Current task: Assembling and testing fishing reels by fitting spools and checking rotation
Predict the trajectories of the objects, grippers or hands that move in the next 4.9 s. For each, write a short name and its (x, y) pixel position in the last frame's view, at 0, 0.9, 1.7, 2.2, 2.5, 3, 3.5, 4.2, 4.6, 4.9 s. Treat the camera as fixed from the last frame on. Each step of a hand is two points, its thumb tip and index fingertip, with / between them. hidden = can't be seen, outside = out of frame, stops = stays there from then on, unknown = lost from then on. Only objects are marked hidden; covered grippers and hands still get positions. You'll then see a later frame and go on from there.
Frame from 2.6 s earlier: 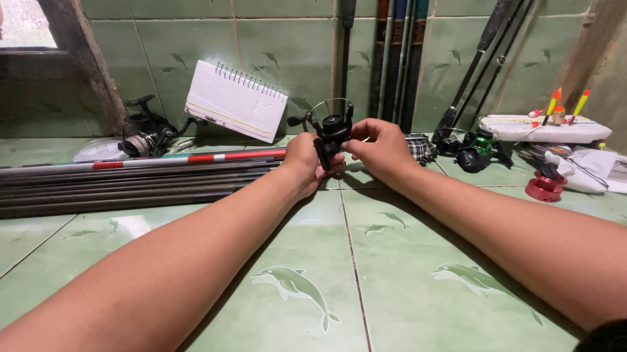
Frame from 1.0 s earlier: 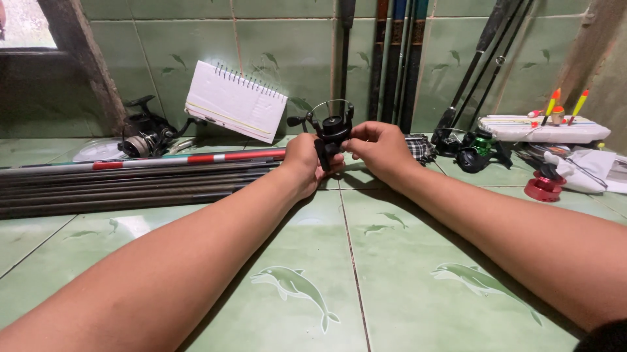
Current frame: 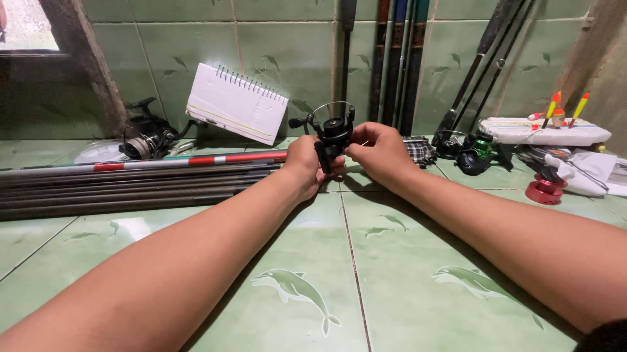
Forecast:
left hand: (322, 146)/(334, 142) (322, 146)/(333, 141) (321, 142)/(330, 137) (316, 141)/(324, 135) (316, 141)/(323, 135) (318, 144)/(325, 137) (320, 144)/(325, 136) (320, 144)/(326, 134) (316, 138)/(322, 133) (316, 141)/(321, 133)

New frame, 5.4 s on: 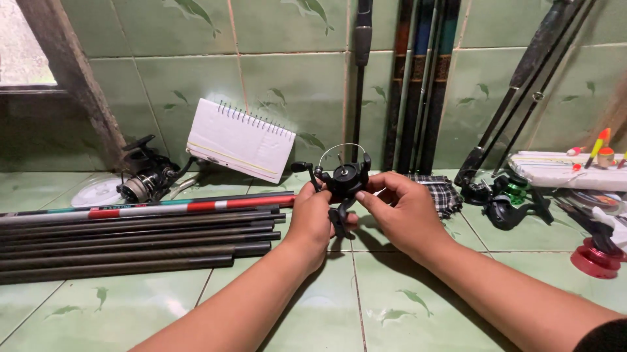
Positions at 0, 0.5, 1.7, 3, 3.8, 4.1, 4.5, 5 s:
black spinning reel body: (344, 186) (345, 193) (360, 178) (354, 173) stops
black reel crank handle: (309, 169) (309, 178) (324, 163) (320, 159) stops
left hand: (328, 191)/(334, 181) (329, 204)/(336, 191) (342, 182)/(346, 174) (336, 176)/(342, 171) (339, 179)/(344, 171) stops
right hand: (363, 197)/(362, 187) (365, 207)/(363, 198) (373, 191)/(374, 185) (368, 188)/(376, 158) (370, 189)/(374, 162) (372, 183)/(378, 159) stops

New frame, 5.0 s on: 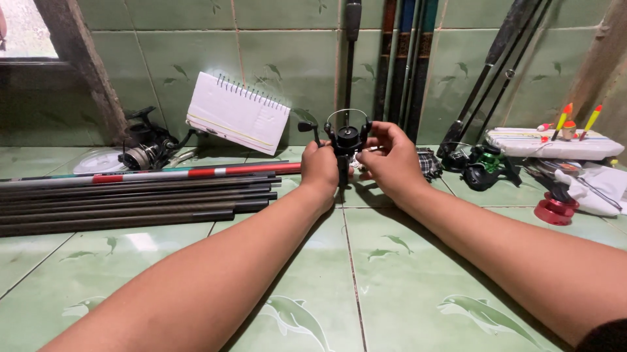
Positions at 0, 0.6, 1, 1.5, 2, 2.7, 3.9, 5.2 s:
black spinning reel body: (346, 143) (347, 144) (339, 141) (331, 136) (355, 138) (372, 139) (321, 185) (321, 185)
black reel crank handle: (313, 129) (313, 130) (305, 132) (295, 132) (318, 123) (306, 116) (328, 113) (340, 153)
left hand: (329, 150)/(335, 143) (329, 151)/(334, 143) (323, 149)/(326, 142) (315, 144)/(318, 140) (330, 137)/(333, 137) (317, 125)/(322, 127) (344, 126)/(337, 120) (341, 159)/(334, 152)
right hand: (360, 154)/(368, 126) (362, 155)/(367, 128) (369, 152)/(367, 137) (364, 169)/(364, 162) (347, 145)/(371, 115) (370, 131)/(386, 121) (360, 139)/(361, 121) (360, 167)/(357, 159)

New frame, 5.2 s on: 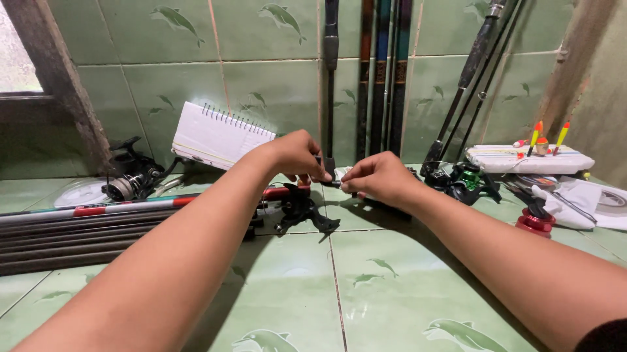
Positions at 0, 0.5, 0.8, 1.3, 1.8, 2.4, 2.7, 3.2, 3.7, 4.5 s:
black reel crank handle: (324, 176) (329, 153) (347, 160) (347, 157) (315, 142) (332, 163) (322, 160) (326, 165) (325, 168) (323, 170)
small black handle screw cap: hidden hidden (348, 191) (353, 178) (360, 158) (356, 161) (353, 156) (354, 158) (352, 162) (349, 166)
left hand: (326, 182)/(319, 176) (328, 181)/(327, 175) (339, 188)/(338, 181) (340, 182)/(340, 176) (313, 156)/(309, 156) (334, 180)/(328, 165) (327, 169)/(324, 152) (323, 171)/(324, 161) (323, 173)/(324, 163) (331, 172)/(326, 161)
right hand: (344, 189)/(341, 181) (363, 165)/(363, 157) (358, 196)/(356, 192) (358, 184)/(360, 180) (359, 157)/(362, 153) (360, 158)/(360, 153) (357, 156)/(353, 154) (359, 156)/(358, 153) (357, 165)/(356, 156) (353, 172)/(353, 159)

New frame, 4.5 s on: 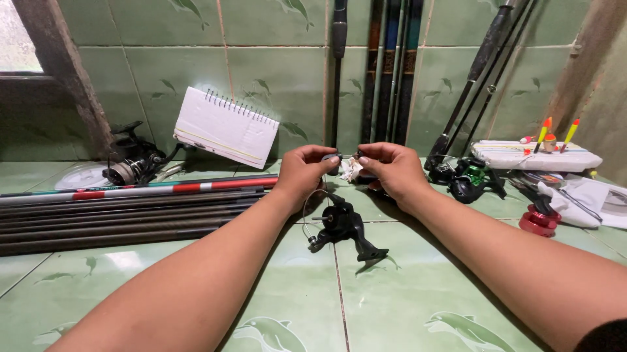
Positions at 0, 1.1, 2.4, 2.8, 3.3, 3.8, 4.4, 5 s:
right hand: (360, 161)/(361, 148) (367, 138)/(362, 170) (362, 144)/(364, 178) (353, 164)/(359, 143) (366, 143)/(365, 175) (358, 153)/(358, 162) (352, 163)/(355, 153) (357, 158)/(360, 151)

